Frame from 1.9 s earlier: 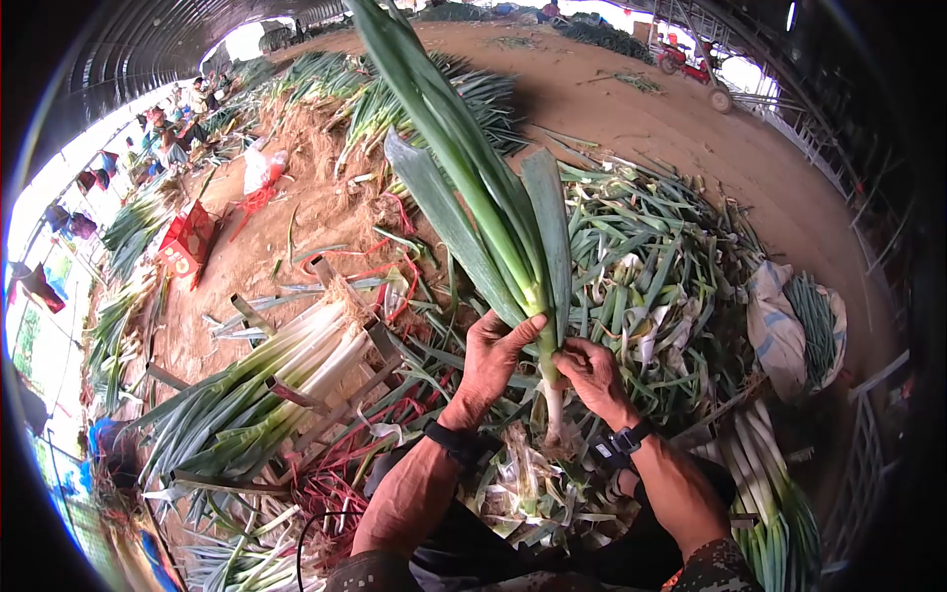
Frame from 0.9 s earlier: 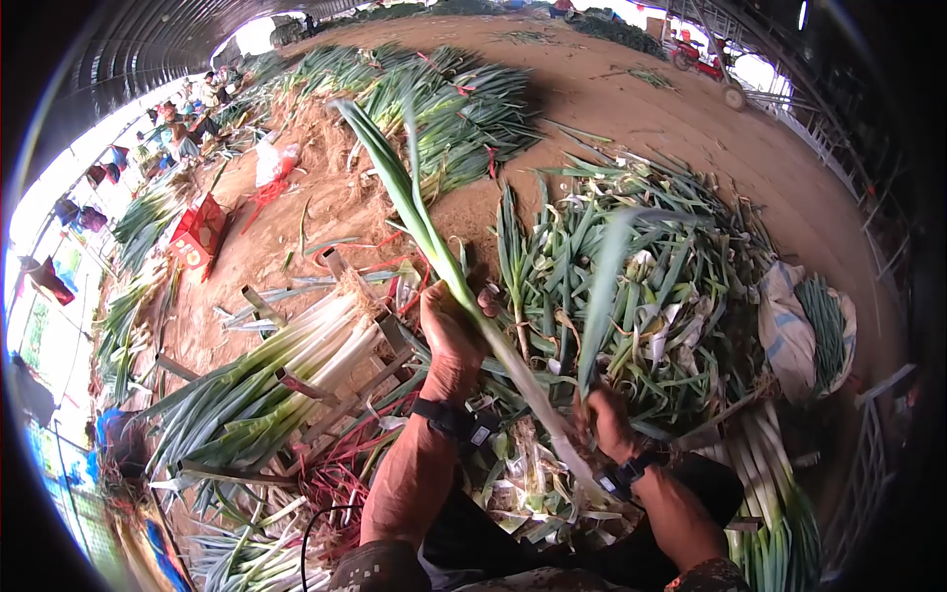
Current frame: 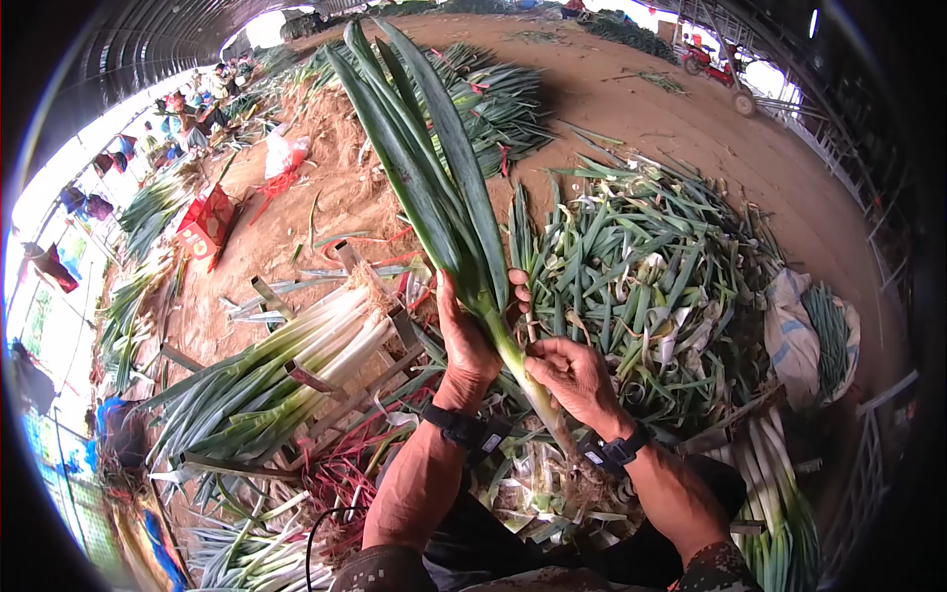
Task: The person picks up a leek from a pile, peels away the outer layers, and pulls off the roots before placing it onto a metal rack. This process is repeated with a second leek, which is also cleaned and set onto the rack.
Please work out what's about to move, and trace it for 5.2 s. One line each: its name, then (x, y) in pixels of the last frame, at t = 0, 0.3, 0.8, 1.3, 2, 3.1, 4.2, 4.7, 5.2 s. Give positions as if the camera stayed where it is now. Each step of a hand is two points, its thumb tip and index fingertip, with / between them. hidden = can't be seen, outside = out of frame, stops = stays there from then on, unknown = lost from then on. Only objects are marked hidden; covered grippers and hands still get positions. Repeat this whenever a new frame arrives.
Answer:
large green leek: (473, 289) (478, 288) (471, 290) (481, 289) (484, 289) (410, 299) (383, 311) (384, 319) (389, 308)
left hand: (434, 274)/(500, 257) (437, 276)/(508, 261) (422, 275)/(493, 264) (436, 275)/(500, 264) (433, 278)/(508, 275) (362, 276)/(436, 270) (327, 293)/(398, 304) (321, 298)/(393, 303) (325, 290)/(398, 272)
right hand: (531, 364)/(533, 361) (536, 366)/(537, 359) (532, 362)/(534, 347) (524, 366)/(533, 353) (535, 363)/(535, 357) (586, 453)/(586, 451) (556, 371)/(537, 374) (577, 416)/(577, 430) (583, 414)/(579, 401)

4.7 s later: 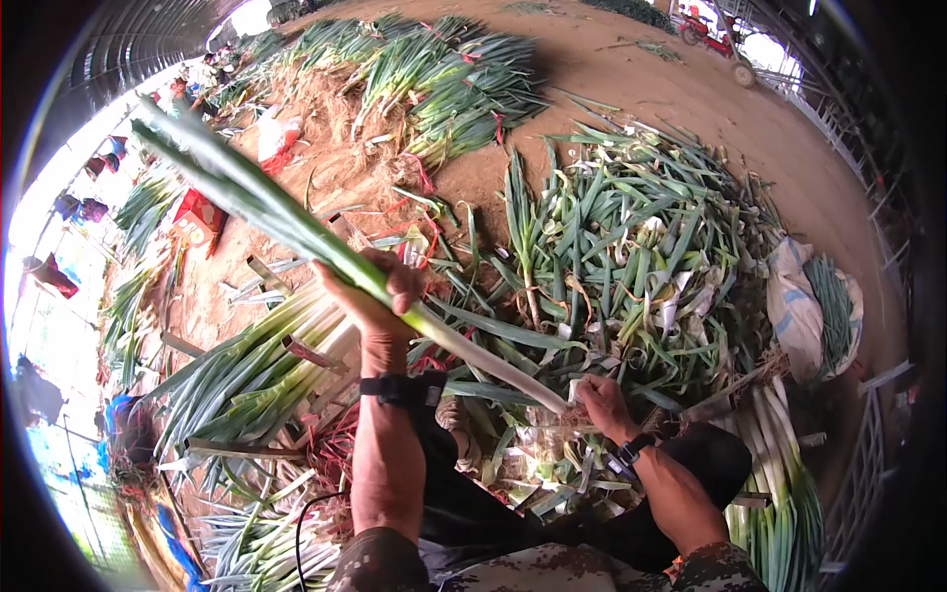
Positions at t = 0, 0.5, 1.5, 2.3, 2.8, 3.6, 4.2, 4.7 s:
large green leek: (373, 281) (378, 271) (433, 264) (381, 272) (399, 245) (410, 255) (399, 250) (407, 245)
left hand: (310, 264)/(381, 265) (313, 256)/(386, 234) (373, 250)/(431, 227) (315, 258)/(364, 230) (375, 237)/(398, 220) (395, 236)/(394, 228) (379, 240)/(394, 229) (390, 240)/(404, 227)
right hand: (577, 380)/(578, 395) (583, 377)/(579, 364) (522, 328)/(521, 326) (578, 377)/(579, 359) (543, 384)/(549, 355) (551, 359)/(554, 353) (543, 358)/(550, 341) (533, 346)/(542, 333)

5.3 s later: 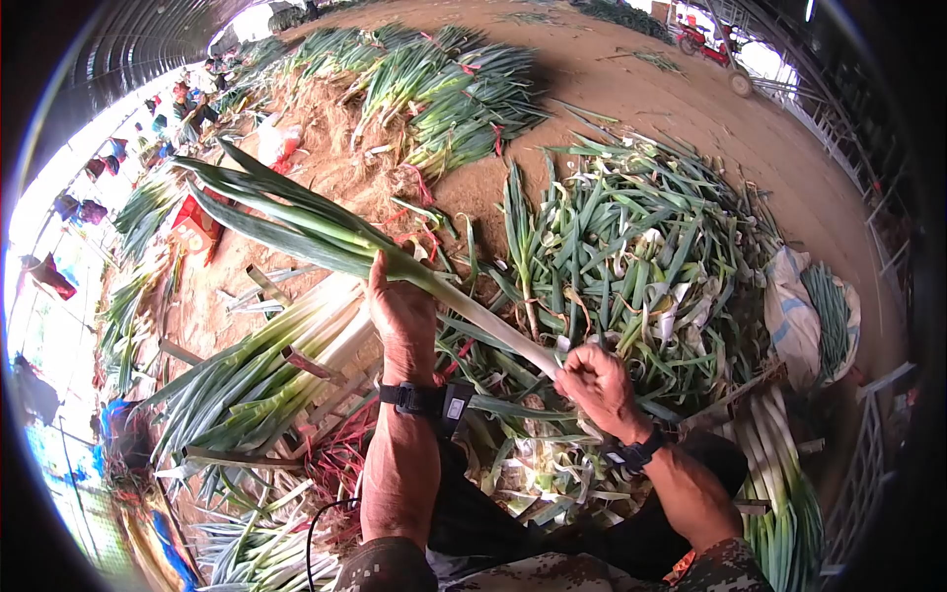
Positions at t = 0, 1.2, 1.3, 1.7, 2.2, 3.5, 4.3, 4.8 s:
large green leek: (397, 266) (391, 278) (391, 278) (396, 279) (396, 280) (397, 281) (382, 283) (379, 287)
left hand: (375, 256)/(390, 244) (350, 267)/(391, 240) (350, 266)/(392, 241) (354, 266)/(393, 242) (354, 268)/(391, 247) (354, 266)/(398, 243) (334, 272)/(373, 246) (337, 278)/(367, 262)
right hand: (562, 379)/(570, 371) (558, 363)/(561, 357) (557, 365)/(558, 357) (557, 368)/(559, 361) (560, 375)/(561, 368) (569, 365)/(571, 361) (584, 385)/(585, 368) (578, 387)/(584, 380)

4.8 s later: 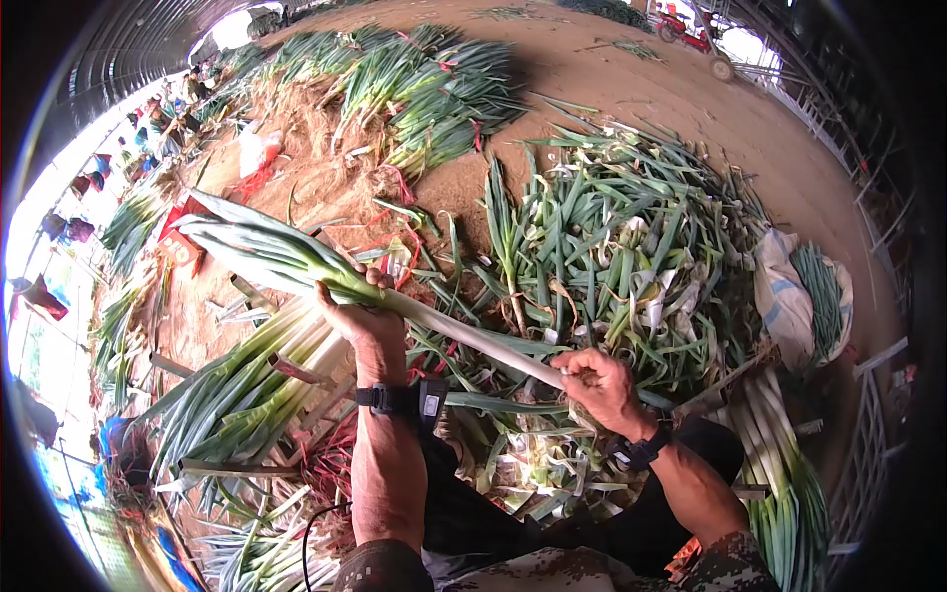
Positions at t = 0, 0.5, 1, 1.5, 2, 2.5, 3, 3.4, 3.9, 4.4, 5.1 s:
large green leek: (358, 289) (357, 284) (369, 270) (373, 272) (365, 272) (337, 266) (327, 272) (319, 272) (323, 288) (343, 297) (348, 294)
left hand: (316, 282)/(345, 265) (316, 281)/(343, 260) (344, 259)/(355, 246) (367, 250)/(368, 253) (345, 255)/(363, 260) (325, 271)/(351, 256) (316, 276)/(344, 246) (310, 278)/(336, 249) (301, 287)/(319, 265) (303, 287)/(324, 263) (308, 284)/(329, 258)
right hand: (563, 380)/(568, 372) (590, 365)/(593, 344) (566, 393)/(573, 383) (567, 397)/(566, 390) (562, 397)/(565, 390) (560, 402)/(563, 395) (552, 409)/(556, 401) (555, 411)/(558, 401) (599, 385)/(601, 373) (552, 386)/(561, 375) (585, 404)/(587, 397)

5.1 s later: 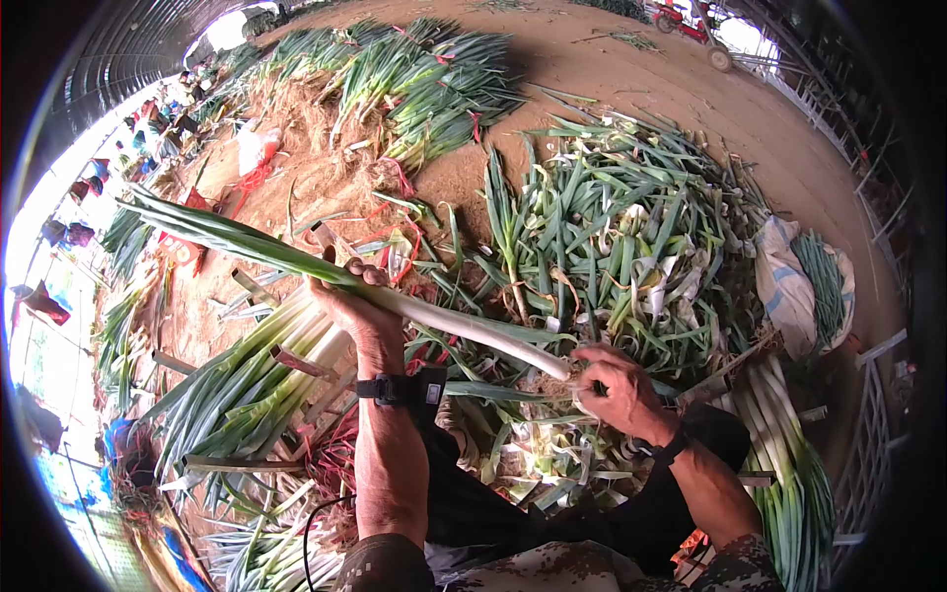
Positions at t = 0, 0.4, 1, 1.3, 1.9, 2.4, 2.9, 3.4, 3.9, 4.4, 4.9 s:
large green leek: (349, 281) (372, 267) (421, 242) (443, 221) (477, 225) (489, 224) (482, 222) (438, 234) (487, 207) (630, 293) (642, 317)
left hand: (309, 272)/(330, 246) (348, 253)/(383, 220) (483, 241)/(495, 234) (445, 226)/(459, 216) (480, 233)/(492, 220) (490, 237)/(509, 224) (480, 225)/(497, 214) (399, 230)/(455, 213) (493, 218)/(516, 223) (635, 314)/(635, 280) (634, 325)/(643, 294)
right hand: (589, 388)/(590, 381) (542, 400)/(542, 356) (555, 379)/(560, 369) (561, 378)/(570, 363) (604, 288)/(595, 282) (600, 279)/(590, 266) (630, 275)/(616, 277) (625, 400)/(614, 394) (634, 363)/(618, 343) (651, 343)/(650, 279) (662, 347)/(656, 280)

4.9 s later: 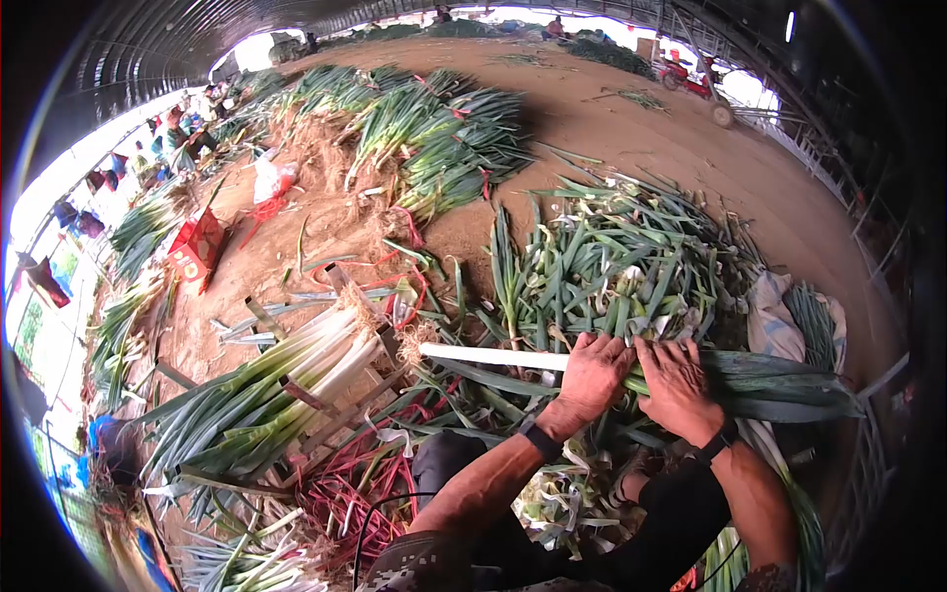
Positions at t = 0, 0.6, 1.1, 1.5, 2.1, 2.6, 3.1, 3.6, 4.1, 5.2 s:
large green leek: (629, 371) (771, 420) (803, 467) (825, 483) (812, 496) (799, 503) (802, 494) (810, 489) (794, 496) (789, 517)
left hand: (622, 379)/(630, 351) (585, 363)/(580, 355) (544, 368)/(533, 362) (522, 376)/(508, 373) (561, 369)/(551, 376) (714, 400)/(704, 399) (768, 431)/(761, 420) (786, 483)/(790, 461) (777, 497)/(789, 481) (764, 448)/(776, 425)
right hand: (647, 398)/(643, 339) (793, 450)/(792, 412) (818, 497)/(824, 465) (828, 511)/(837, 484) (814, 507)/(820, 487) (801, 507)/(802, 503) (802, 499)/(806, 510) (810, 491)/(816, 481) (795, 499)/(800, 489) (814, 519)/(810, 528)

